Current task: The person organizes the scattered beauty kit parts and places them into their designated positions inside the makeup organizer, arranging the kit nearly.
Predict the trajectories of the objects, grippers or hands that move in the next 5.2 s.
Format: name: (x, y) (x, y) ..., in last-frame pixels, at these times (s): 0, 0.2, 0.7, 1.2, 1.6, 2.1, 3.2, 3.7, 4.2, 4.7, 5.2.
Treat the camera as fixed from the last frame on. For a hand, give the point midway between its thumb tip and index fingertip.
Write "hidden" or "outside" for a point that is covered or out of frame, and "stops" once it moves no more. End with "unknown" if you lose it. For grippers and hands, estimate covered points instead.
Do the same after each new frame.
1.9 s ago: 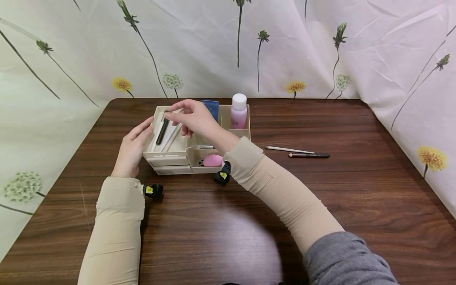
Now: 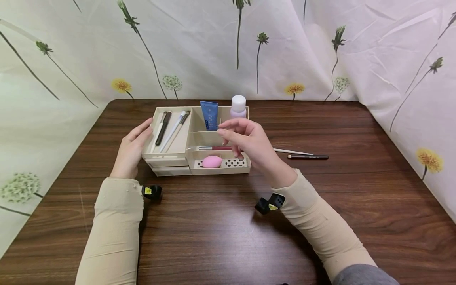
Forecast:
slim cream makeup brush: (289, 151) (289, 151) (289, 151) (289, 151) (289, 151) (289, 151) (289, 151) (289, 150) (290, 150) (289, 148) (289, 139)
right hand: (210, 132) (217, 132) (231, 131) (248, 126) (263, 120) (271, 125) (276, 145) (273, 150) (273, 150) (272, 148) (274, 138)

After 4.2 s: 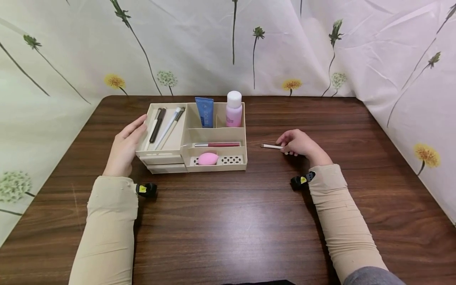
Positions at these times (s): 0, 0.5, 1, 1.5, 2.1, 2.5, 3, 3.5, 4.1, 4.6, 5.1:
slim cream makeup brush: (285, 148) (284, 146) (284, 137) (286, 125) (283, 119) (275, 120) (262, 122) (238, 123) (210, 122) (192, 120) (181, 119)
right hand: (270, 147) (268, 145) (270, 135) (277, 122) (272, 112) (266, 112) (252, 113) (229, 115) (201, 113) (182, 110) (170, 110)

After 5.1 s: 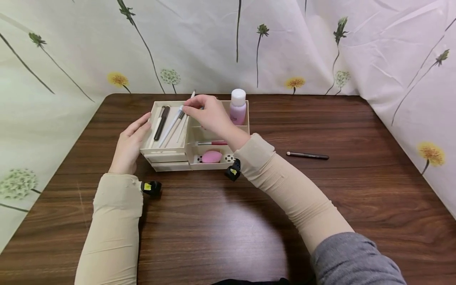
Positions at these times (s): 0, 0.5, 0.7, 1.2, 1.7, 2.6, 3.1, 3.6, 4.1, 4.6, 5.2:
slim cream makeup brush: (187, 116) (182, 119) (182, 120) (177, 125) stops
right hand: (174, 108) (171, 111) (170, 112) (170, 115) (174, 114) (186, 121) (194, 135) (206, 145) (216, 151) (243, 136) (275, 125)

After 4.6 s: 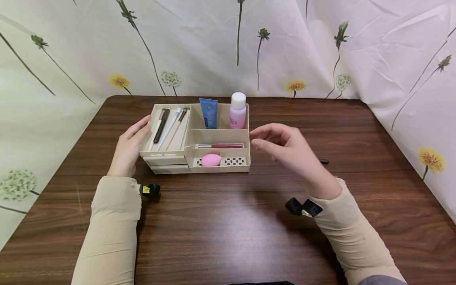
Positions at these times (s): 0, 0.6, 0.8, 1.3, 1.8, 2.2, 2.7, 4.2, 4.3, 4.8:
black makeup brush with pale tip: (323, 162) (323, 162) (323, 162) (323, 162) (323, 162) (308, 159) (309, 160) (301, 148) (300, 147) (294, 147)
right hand: (243, 139) (274, 129) (280, 128) (286, 135) (289, 150) (292, 156) (291, 159) (280, 140) (279, 139) (274, 136)

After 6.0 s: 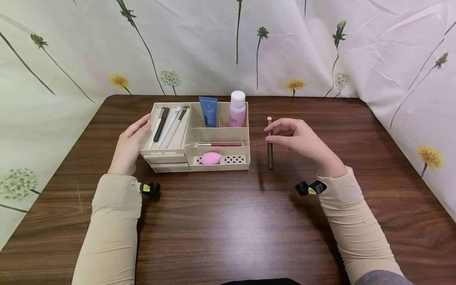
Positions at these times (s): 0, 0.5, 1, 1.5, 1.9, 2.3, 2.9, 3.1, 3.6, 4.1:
black makeup brush with pale tip: (270, 143) (254, 136) (237, 126) (216, 118) (200, 117) (185, 118) (180, 124) stops
right hand: (257, 136) (242, 127) (226, 117) (206, 108) (188, 107) (174, 108) (168, 115) stops

